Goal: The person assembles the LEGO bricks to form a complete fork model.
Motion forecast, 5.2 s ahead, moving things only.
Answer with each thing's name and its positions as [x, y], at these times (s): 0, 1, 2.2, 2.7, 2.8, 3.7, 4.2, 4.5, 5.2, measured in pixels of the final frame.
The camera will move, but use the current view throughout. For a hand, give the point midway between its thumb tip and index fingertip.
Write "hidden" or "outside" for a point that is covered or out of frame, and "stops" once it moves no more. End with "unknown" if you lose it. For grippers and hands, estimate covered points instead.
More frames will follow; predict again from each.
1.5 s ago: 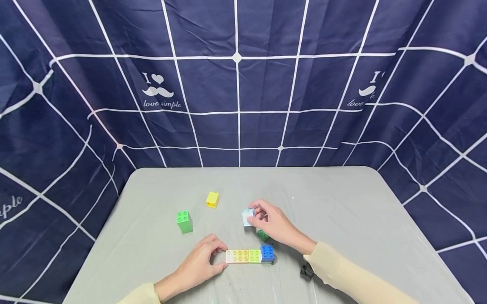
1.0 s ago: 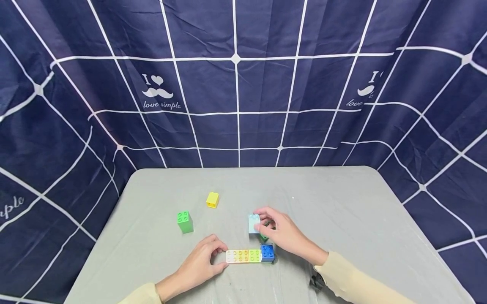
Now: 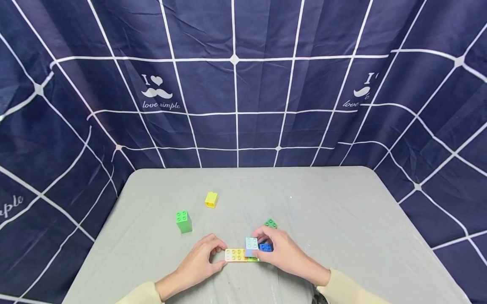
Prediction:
left hand: [233, 259] [234, 260] [234, 260] [227, 242] [226, 236] [217, 205] [216, 200] [216, 200] [220, 206]
right hand: [259, 249] [259, 257] stops

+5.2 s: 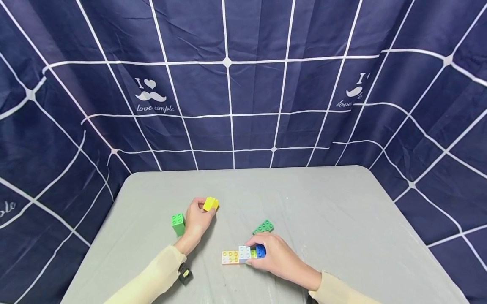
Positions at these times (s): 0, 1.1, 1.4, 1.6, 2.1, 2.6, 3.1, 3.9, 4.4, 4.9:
yellow smooth-top brick: [211, 204] [216, 216] [218, 223] [218, 226] [217, 231] [218, 239] [222, 247] [225, 253] stops
left hand: [216, 208] [221, 221] [222, 228] [221, 230] [221, 236] [223, 243] [228, 251] [233, 257] [234, 260] [235, 262]

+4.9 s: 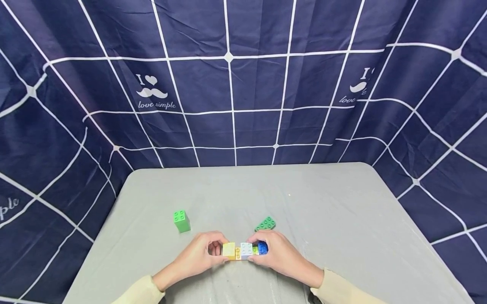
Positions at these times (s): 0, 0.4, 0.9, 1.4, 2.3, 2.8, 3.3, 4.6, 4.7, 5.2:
light blue square brick: [247, 250] [246, 250] [246, 250] [246, 250] [256, 257] [262, 263] [268, 265] [262, 244] [259, 242] [251, 236]
yellow smooth-top brick: [229, 250] [229, 251] [229, 251] [229, 251] [238, 260] [243, 266] [249, 268] [244, 246] [241, 244] [233, 237]
long multicolored LEGO strip with dark blue end brick: [246, 254] [246, 254] [246, 254] [246, 254] [256, 262] [261, 267] [267, 269] [261, 250] [259, 247] [250, 241]
flat dark green plate: [266, 225] [266, 225] [266, 225] [266, 225] [266, 225] [266, 225] [264, 226] [251, 239] [249, 238] [248, 241]
left hand: [236, 259] [236, 259] [235, 259] [234, 258] [246, 236] [264, 235] [265, 234] [243, 248] [243, 246] [239, 245]
right hand: [255, 255] [254, 255] [254, 256] [254, 256] [263, 261] [269, 267] [275, 269] [268, 247] [266, 244] [258, 237]

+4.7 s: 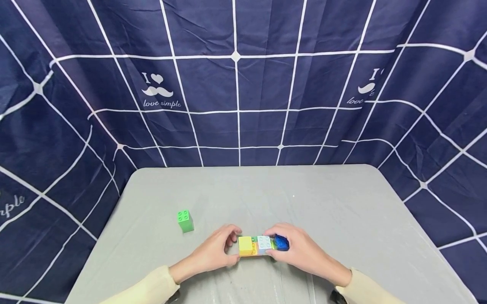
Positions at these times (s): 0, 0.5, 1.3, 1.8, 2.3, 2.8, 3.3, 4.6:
light blue square brick: [264, 243] [256, 237] [250, 236] [250, 237] [250, 238] [250, 239] [250, 239] [256, 234]
yellow smooth-top brick: [246, 245] [237, 238] [232, 238] [232, 239] [232, 239] [232, 240] [232, 239] [239, 233]
long multicolored LEGO strip with dark blue end brick: [263, 249] [255, 242] [250, 241] [250, 242] [250, 243] [250, 244] [250, 244] [256, 239]
flat dark green plate: [253, 239] [252, 243] [251, 249] [251, 249] [251, 249] [251, 249] [251, 249] [256, 245]
right hand: [271, 246] [262, 238] [270, 240] [270, 242] [268, 243] [268, 245] [269, 245] [276, 242]

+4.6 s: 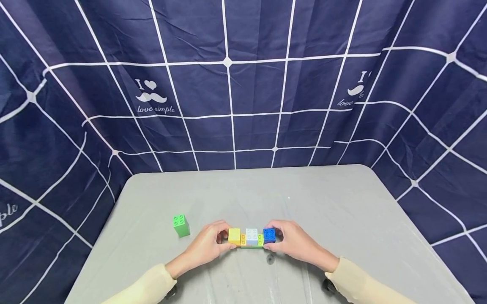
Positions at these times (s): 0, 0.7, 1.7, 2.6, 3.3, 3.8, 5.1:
tall bright green brick: [181, 225] [181, 225] [181, 225] [181, 225] [181, 225] [182, 225] [199, 227]
left hand: [242, 244] [243, 244] [236, 243] [192, 247] [178, 230] [187, 228] [205, 232]
right hand: [272, 243] [271, 243] [260, 240] [259, 241] [260, 242] [261, 243] [265, 239]

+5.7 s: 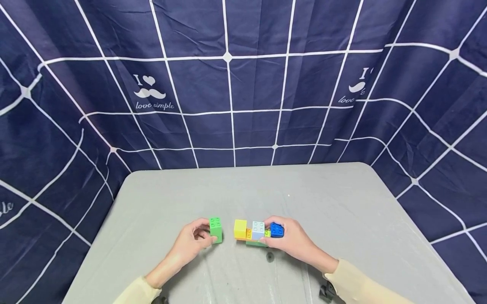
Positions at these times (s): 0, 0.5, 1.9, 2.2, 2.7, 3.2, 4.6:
light blue square brick: [258, 230] [262, 223] [265, 215] [260, 216] [250, 220] [249, 223] [248, 227]
yellow smooth-top brick: [240, 228] [244, 221] [246, 211] [241, 213] [231, 220] [229, 222] [228, 227]
long multicolored LEGO strip with dark blue end brick: [258, 235] [262, 228] [265, 221] [260, 222] [250, 225] [249, 228] [248, 233]
flat dark green plate: [256, 243] [260, 237] [262, 231] [257, 232] [249, 234] [248, 236] [248, 241]
tall bright green brick: [216, 230] [231, 236] [247, 243] stops
left hand: [221, 234] [237, 240] [247, 240] [240, 224] [247, 228] [246, 230] [246, 235]
right hand: [268, 235] [273, 228] [275, 223] [269, 223] [260, 227] [262, 227] [264, 237]

